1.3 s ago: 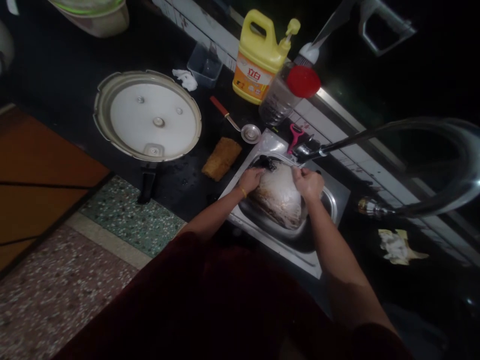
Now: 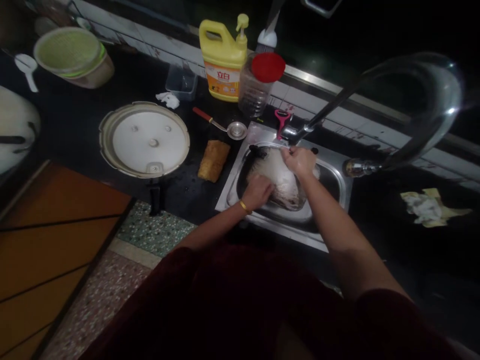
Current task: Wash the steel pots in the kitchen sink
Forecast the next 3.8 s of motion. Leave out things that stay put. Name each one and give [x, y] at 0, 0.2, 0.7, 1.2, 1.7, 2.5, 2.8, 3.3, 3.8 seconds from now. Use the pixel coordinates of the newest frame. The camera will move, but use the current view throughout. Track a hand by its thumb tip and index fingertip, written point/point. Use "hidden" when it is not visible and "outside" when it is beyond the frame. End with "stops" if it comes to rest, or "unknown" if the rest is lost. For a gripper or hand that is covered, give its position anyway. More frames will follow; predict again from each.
small gray scouring pad: [273, 188] [272, 187] [273, 191] [268, 164] [278, 178] [273, 164] [284, 183] [269, 167] hidden
left hand: [266, 180]/[264, 185] [264, 178]/[262, 183] [266, 180]/[264, 184] [267, 166]/[267, 163] [273, 182]/[278, 176] [269, 171]/[274, 165] [280, 189]/[278, 176] [274, 175]/[273, 166] [269, 166]/[270, 162]
right hand: [282, 148]/[288, 156] [281, 148]/[288, 155] [281, 148]/[286, 155] [297, 158]/[298, 155] [302, 164]/[301, 168] [306, 167]/[304, 173] [307, 170]/[303, 173] [306, 170]/[300, 172] [304, 169]/[299, 172]

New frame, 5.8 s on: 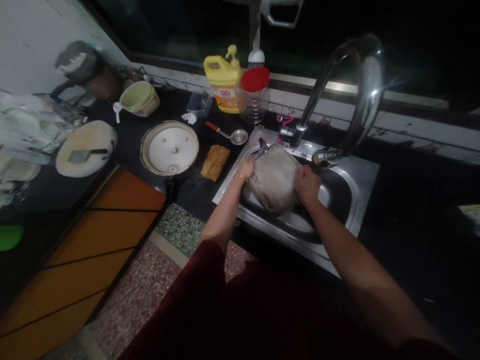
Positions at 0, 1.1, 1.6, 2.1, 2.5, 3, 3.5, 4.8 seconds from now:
small gray scouring pad: hidden [283, 181] [276, 192] [276, 177] [284, 185] [303, 193] [293, 195] hidden
left hand: [254, 158]/[260, 154] [278, 186]/[277, 167] [261, 167]/[269, 161] [274, 158]/[284, 152] [281, 156]/[278, 158] [268, 157]/[263, 162] [266, 156]/[262, 160] unknown
right hand: [300, 167]/[297, 172] [296, 174]/[297, 162] [268, 195]/[266, 183] [271, 190]/[277, 177] [281, 191]/[287, 179] [295, 198]/[298, 189] [281, 197]/[290, 188] [245, 191]/[253, 182]

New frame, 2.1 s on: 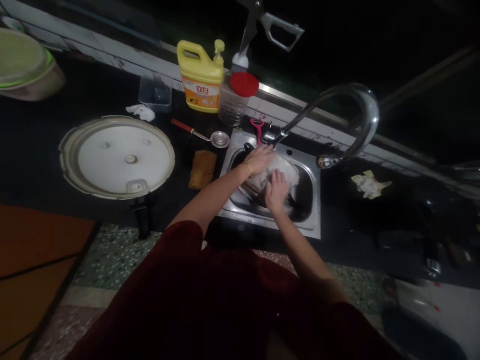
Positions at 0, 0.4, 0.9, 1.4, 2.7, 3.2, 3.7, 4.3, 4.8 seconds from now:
steel pressure cooker pot with black handles: [273, 179] [266, 180] [267, 185] [263, 182] hidden [268, 185] stops
small gray scouring pad: [272, 177] [280, 183] [291, 187] [286, 190] hidden [261, 195] [278, 192] [297, 188] [285, 191]
left hand: [270, 161]/[275, 155] [275, 159]/[267, 160] [263, 160]/[253, 165] [260, 159]/[252, 163] unknown
right hand: [271, 189]/[271, 177] [280, 188]/[280, 178] [288, 192]/[285, 184] [279, 193]/[282, 185] [248, 195]/[253, 185] [261, 195]/[270, 186] [262, 192]/[270, 184] [281, 191]/[287, 185] [272, 196]/[281, 188]

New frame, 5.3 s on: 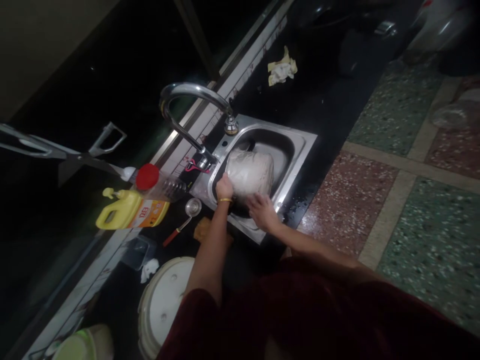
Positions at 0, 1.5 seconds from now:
small gray scouring pad: [251, 200] [256, 156]
right hand: [252, 202]/[245, 194] [258, 161]/[253, 157]

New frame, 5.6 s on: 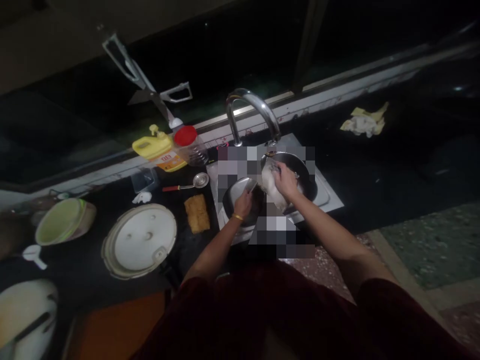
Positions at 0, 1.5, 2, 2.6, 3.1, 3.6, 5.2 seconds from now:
small gray scouring pad: [275, 169] hidden hidden [267, 202] [267, 198] [267, 200] [271, 180]
right hand: [274, 171]/[272, 164] [263, 168]/[263, 170] [263, 173]/[264, 176] [267, 197]/[266, 195] [266, 189]/[264, 188] [266, 192]/[263, 192] [270, 184]/[268, 183]

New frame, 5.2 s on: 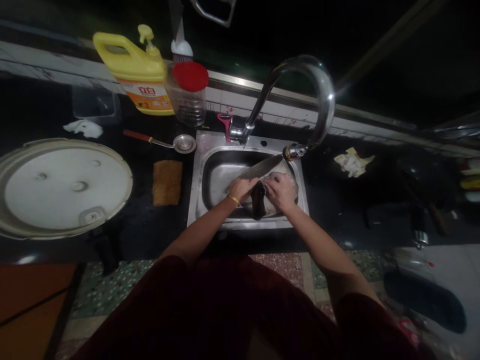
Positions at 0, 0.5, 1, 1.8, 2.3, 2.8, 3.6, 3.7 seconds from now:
small gray scouring pad: [269, 181] [268, 180] hidden hidden hidden hidden [267, 206] [265, 208]
left hand: [255, 185]/[254, 184] [254, 185]/[253, 183] [254, 187]/[253, 184] [255, 181]/[256, 189] [258, 189]/[259, 191] [263, 188]/[262, 191] [265, 187]/[261, 185] [264, 188]/[262, 184]
right hand: [266, 185]/[263, 182] [266, 176]/[268, 178] [272, 173]/[272, 179] [274, 190]/[275, 178] [272, 198]/[275, 184] unknown

